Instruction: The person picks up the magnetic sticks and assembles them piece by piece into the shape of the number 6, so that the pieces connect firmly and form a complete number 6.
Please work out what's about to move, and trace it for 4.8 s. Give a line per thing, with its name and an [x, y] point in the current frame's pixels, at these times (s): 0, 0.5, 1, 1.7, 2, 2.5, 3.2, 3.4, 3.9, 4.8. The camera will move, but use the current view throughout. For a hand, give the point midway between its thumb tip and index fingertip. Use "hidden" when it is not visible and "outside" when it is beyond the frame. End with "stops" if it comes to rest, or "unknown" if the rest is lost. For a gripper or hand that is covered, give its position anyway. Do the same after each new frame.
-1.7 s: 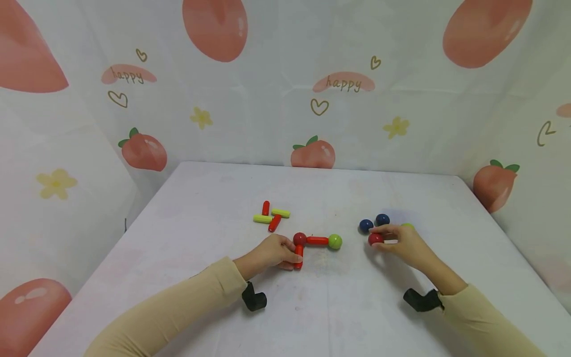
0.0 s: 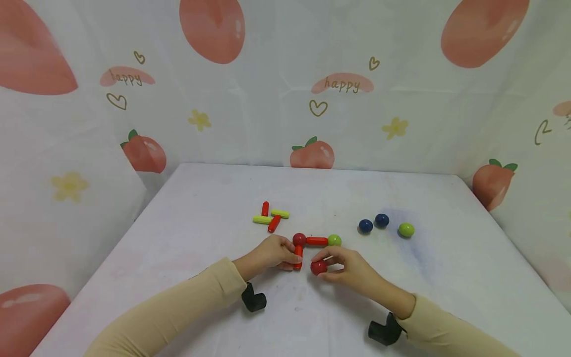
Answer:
red magnetic ball: [319, 268] [309, 271] [305, 275] [300, 275] stops
left hand: [297, 259] [296, 258] [297, 259] [296, 258] [296, 258] [296, 257] [275, 219] [273, 219] [275, 224] [278, 233]
right hand: [314, 272] [304, 273] [299, 278] [295, 278] stops

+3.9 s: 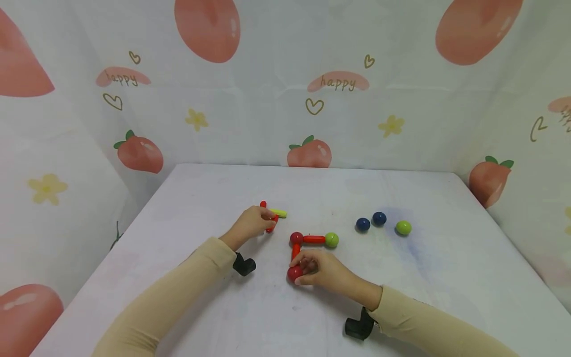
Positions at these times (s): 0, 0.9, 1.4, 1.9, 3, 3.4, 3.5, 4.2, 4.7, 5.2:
red magnetic stick: [271, 225] [275, 231] [276, 233] [275, 234] [273, 251] [276, 287] [279, 293] [291, 300] stops
left hand: [272, 223] [275, 232] [274, 235] [276, 234] [275, 251] [278, 286] [281, 292] [290, 298] stops

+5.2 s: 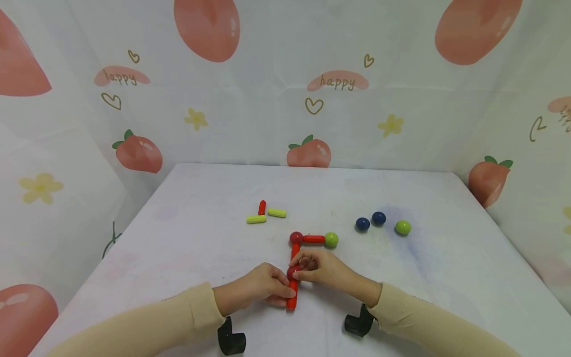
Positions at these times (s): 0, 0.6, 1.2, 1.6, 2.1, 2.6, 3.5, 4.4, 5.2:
green magnetic ball: [402, 228] [402, 228] [402, 228] [402, 228] [402, 228] [402, 227] [402, 223] [376, 225] [328, 265]
right hand: [289, 274] [294, 270] [350, 224] [385, 205] [394, 213] [395, 227] [395, 222] [370, 225] [321, 269]

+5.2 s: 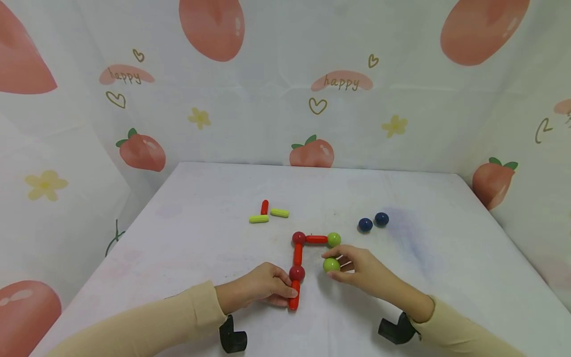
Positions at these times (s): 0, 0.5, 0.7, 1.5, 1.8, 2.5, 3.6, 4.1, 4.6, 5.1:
green magnetic ball: [331, 266] [309, 297] [305, 306] [295, 321] stops
left hand: [293, 294] [293, 294] [293, 294] [293, 293] [293, 292] [293, 292] [251, 203] [254, 217] [254, 223] [259, 221]
right hand: [324, 269] [303, 304] [299, 313] [290, 326] stops

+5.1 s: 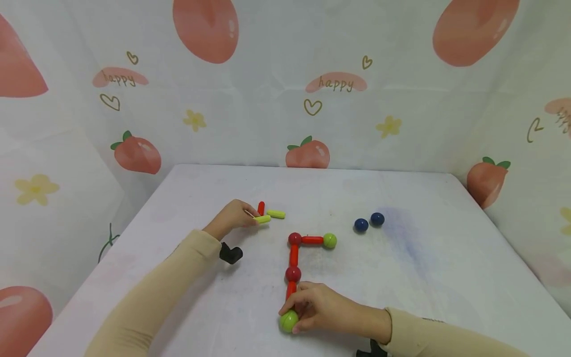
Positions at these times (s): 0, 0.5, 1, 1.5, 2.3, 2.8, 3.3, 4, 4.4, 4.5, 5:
yellow-green magnetic stick: [261, 219] [293, 218] [322, 255] [327, 267] stops
left hand: [255, 222] [287, 222] [318, 256] [321, 269] [322, 271] [309, 253] [294, 265] stops

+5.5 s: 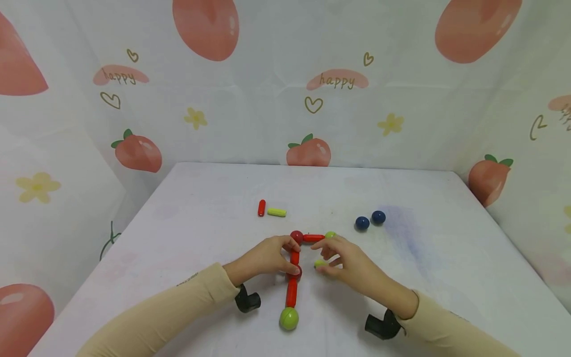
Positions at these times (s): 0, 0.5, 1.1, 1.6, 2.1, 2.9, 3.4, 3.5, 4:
yellow-green magnetic stick: [324, 267] [325, 268] [325, 269] [319, 272] [313, 273] [313, 273] [313, 273] [313, 273] hidden
left hand: [297, 264] [297, 264] [297, 264] [297, 264] [297, 264] [297, 264] [294, 250] [289, 238] [269, 206]
right hand: [312, 263] [321, 268] [320, 273] [316, 276] [310, 277] [318, 278] stops

